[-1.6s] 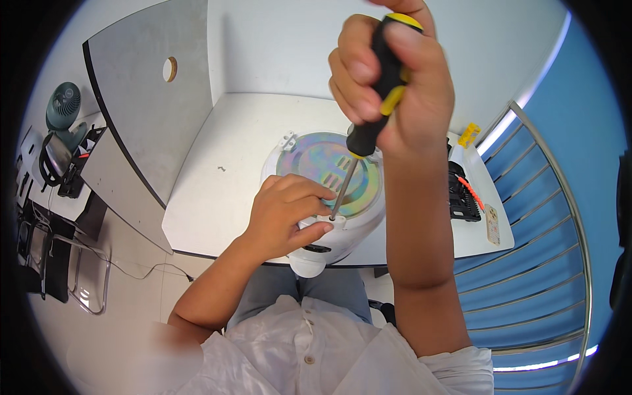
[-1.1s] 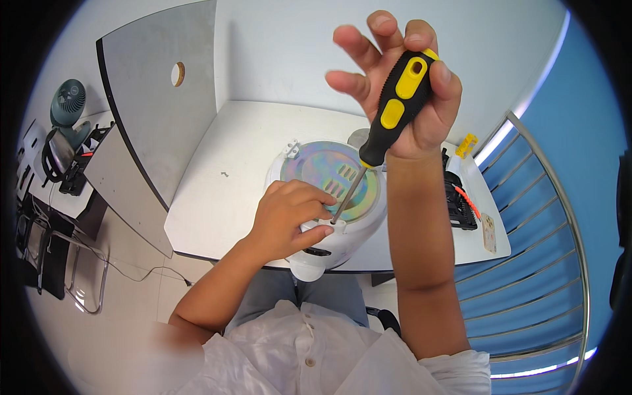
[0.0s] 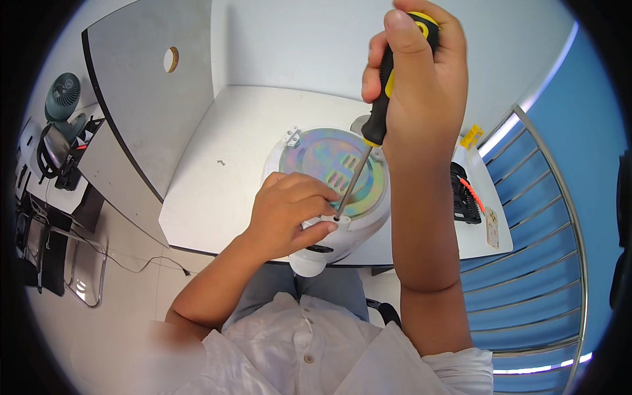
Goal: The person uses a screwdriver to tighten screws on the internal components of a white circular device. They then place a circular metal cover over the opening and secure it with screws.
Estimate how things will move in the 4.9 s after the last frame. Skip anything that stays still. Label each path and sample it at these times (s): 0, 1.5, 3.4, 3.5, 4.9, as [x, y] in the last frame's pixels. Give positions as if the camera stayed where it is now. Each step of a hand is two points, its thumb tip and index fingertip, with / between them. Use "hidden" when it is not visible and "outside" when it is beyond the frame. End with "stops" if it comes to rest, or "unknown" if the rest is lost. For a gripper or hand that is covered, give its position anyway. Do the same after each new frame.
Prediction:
black and yellow screwdriver: [379, 120] [366, 120] [364, 127] [373, 124] [366, 118]
left hand: [328, 226]/[326, 216] [325, 223]/[319, 212] [325, 223]/[322, 212] [326, 222]/[323, 212] [336, 213]/[334, 173]
right hand: [398, 10]/[397, 5] [410, 20]/outside [382, 25]/outside [396, 28]/outside [407, 24]/outside

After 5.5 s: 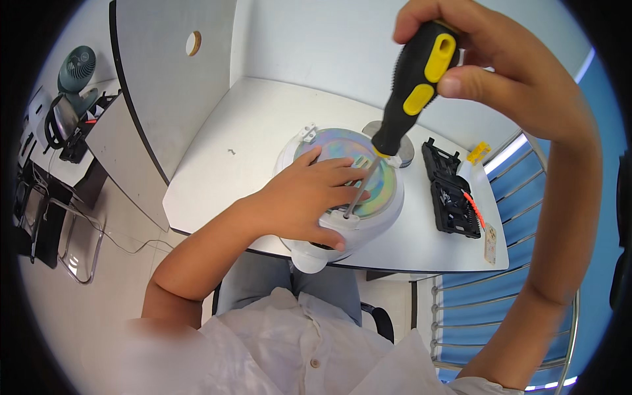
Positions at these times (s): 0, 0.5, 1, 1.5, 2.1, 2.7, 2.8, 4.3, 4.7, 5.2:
black and yellow screwdriver: [394, 128] [405, 130] [417, 145] [434, 142] [395, 132] [411, 137] [404, 137] [486, 247] [510, 236] [487, 189]
small silver screw: [230, 150] [230, 150] [230, 150] [230, 150] [230, 150] [230, 150] [230, 150] [236, 154] [249, 117] [348, 174]
left hand: [341, 251]/[365, 196] [344, 242]/[363, 201] [348, 243]/[364, 203] [348, 242]/[364, 202] [347, 242]/[362, 203] [347, 241]/[362, 203] [347, 242]/[364, 202] [231, 154]/[232, 151] [248, 118]/[249, 115] [346, 181]/[357, 175]
right hand: [426, 87]/[409, 37] [420, 64]/[422, 40] [445, 77]/[457, 57] [445, 88]/[473, 69] [416, 66]/[440, 51] [414, 69]/[436, 45] [416, 70]/[433, 40] [518, 229]/[521, 211] [558, 239]/[562, 218] [562, 224]/[574, 182]

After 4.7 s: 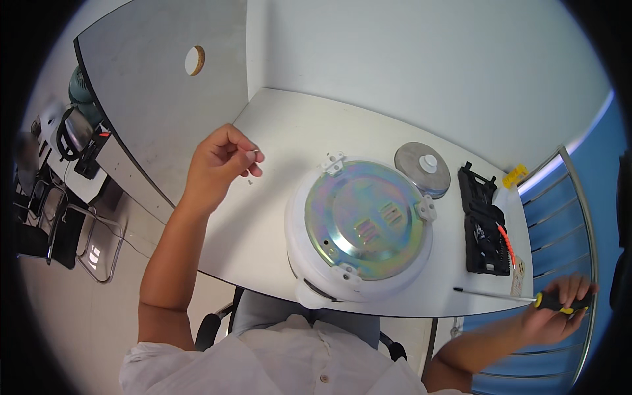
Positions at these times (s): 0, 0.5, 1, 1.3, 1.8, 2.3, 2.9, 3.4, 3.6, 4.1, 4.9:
black and yellow screwdriver: [538, 300] [528, 293] [523, 309] [523, 315] [523, 310] [537, 282] [530, 264] [519, 251] [490, 234] [428, 242] [407, 223]
white round rice cooker body: [357, 234] [357, 234] [357, 234] [357, 234] [357, 234] [347, 233] [330, 227] [329, 221] [329, 221] [329, 221] [337, 229]
iridescent round metal cover with white feet: [364, 220] [364, 220] [364, 220] [364, 220] [364, 220] [351, 210] [330, 213] stops
small silver screw: [255, 151] [376, 242] [388, 249] [411, 252] [451, 256] [489, 258] [455, 237] [432, 247] [449, 230] hidden hidden
left hand: [251, 157]/[251, 154] [365, 254]/[378, 248] [373, 249]/[387, 242] [374, 247]/[388, 240] [394, 258]/[422, 216] [340, 295]/[362, 267] [358, 297]/[386, 241] [356, 276]/[370, 248] [361, 288]/[374, 244] [364, 288]/[371, 250] [370, 284]/[363, 245]

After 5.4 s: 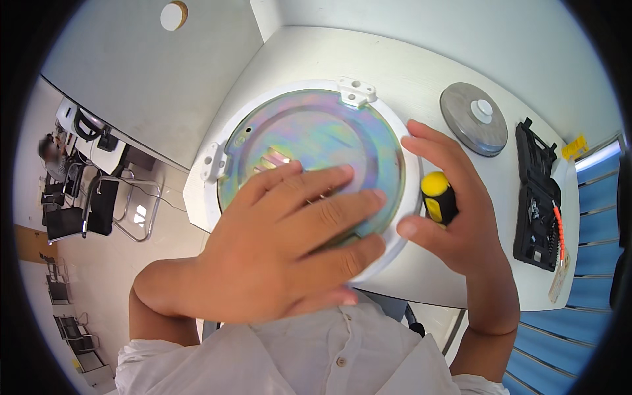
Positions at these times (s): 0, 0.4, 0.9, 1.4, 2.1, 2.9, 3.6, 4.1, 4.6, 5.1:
black and yellow screwdriver: [438, 201] [438, 215] [436, 213] [436, 216] [439, 220] [443, 253] [445, 251] [447, 256] [481, 193] [480, 193]
white round rice cooker body: [312, 184] [307, 177] [306, 175] [306, 178] [306, 184] [304, 202] [305, 199] [299, 196] [311, 203] [338, 173]
iridescent round metal cover with white feet: [311, 170] [308, 172] [307, 171] [306, 172] [305, 176] [306, 179] [307, 182] [299, 183] [311, 192] [353, 152]
left hand: [354, 301]/[367, 246] [355, 313]/[360, 262] [345, 297]/[364, 260] [344, 295]/[362, 264] [349, 301]/[369, 279] [342, 306]/[368, 255] [340, 294]/[353, 247] [337, 302]/[345, 265] [316, 314]/[327, 280] [352, 280]/[361, 240]
right hand: [398, 230]/[409, 146] [392, 273]/[409, 173] [400, 271]/[410, 174] [396, 270]/[410, 173] [393, 259]/[407, 177] [405, 266]/[413, 209] [407, 259]/[424, 207] [410, 264]/[423, 218] [441, 207]/[448, 146] [457, 164]/[461, 115]

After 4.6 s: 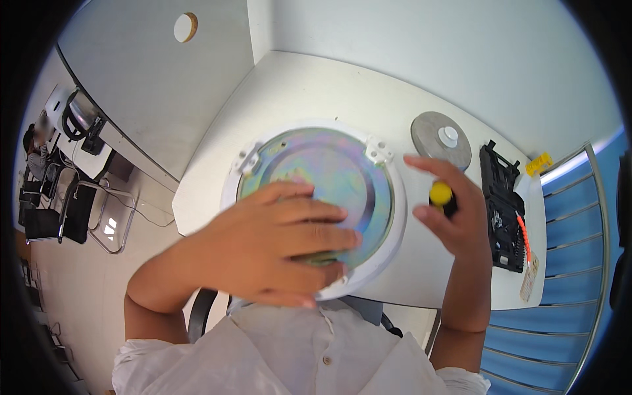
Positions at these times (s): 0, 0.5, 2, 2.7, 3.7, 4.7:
black and yellow screwdriver: [443, 200] [444, 202] [419, 248] [419, 246] [510, 299] [502, 322]
white round rice cooker body: [313, 209] [342, 187] [312, 204] [314, 203] [317, 207] [317, 207]
iridescent round metal cover with white feet: [315, 199] [351, 171] [319, 189] [322, 187] [315, 180] [315, 180]
small silver screw: hidden hidden [433, 210] [434, 206] [446, 379] hidden
left hand: [320, 300]/[326, 272] [346, 271]/[354, 236] [357, 286]/[347, 260] [359, 285]/[345, 262] [400, 321]/[404, 303] [425, 222]/[428, 216]
right hand: [412, 213]/[417, 166] [424, 181]/[428, 142] [396, 257]/[386, 245] [396, 255]/[388, 245] [569, 307]/[578, 286] [538, 341]/[548, 323]

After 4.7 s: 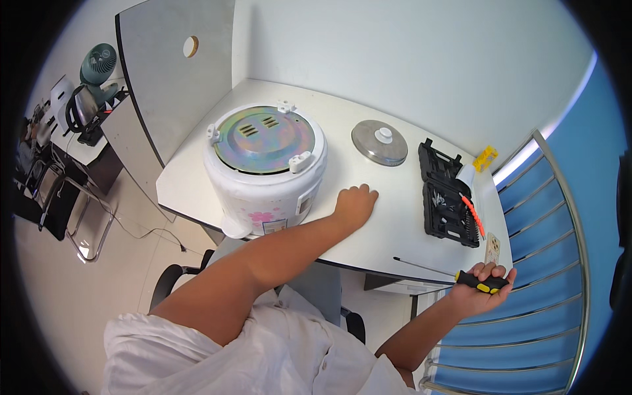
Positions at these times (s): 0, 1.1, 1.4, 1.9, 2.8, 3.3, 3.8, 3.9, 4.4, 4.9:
black and yellow screwdriver: [460, 277] [386, 218] [378, 194] [341, 145] [349, 123] [410, 135] [375, 97] [366, 91] [354, 95] [357, 95]
iridescent round metal cover with white feet: [264, 139] [269, 142] [264, 136] [273, 131] [277, 122] [286, 103] [294, 85] stops
left hand: [366, 202]/[369, 198] [217, 146]/[227, 129] [213, 128]/[226, 116] [213, 119]/[232, 111] [212, 97]/[259, 106] [222, 76]/[254, 92] [234, 57]/[259, 75] [237, 52]/[262, 73] [232, 56]/[259, 78] [237, 53]/[261, 73]
right hand: [510, 287]/[514, 267] [388, 179]/[383, 173] [386, 170]/[383, 157] [316, 154]/[325, 130] [321, 141]/[333, 109] [508, 92]/[470, 57] [459, 24]/[415, 3] [444, 10]/outside [426, 10]/outside [421, 12]/[376, 2]

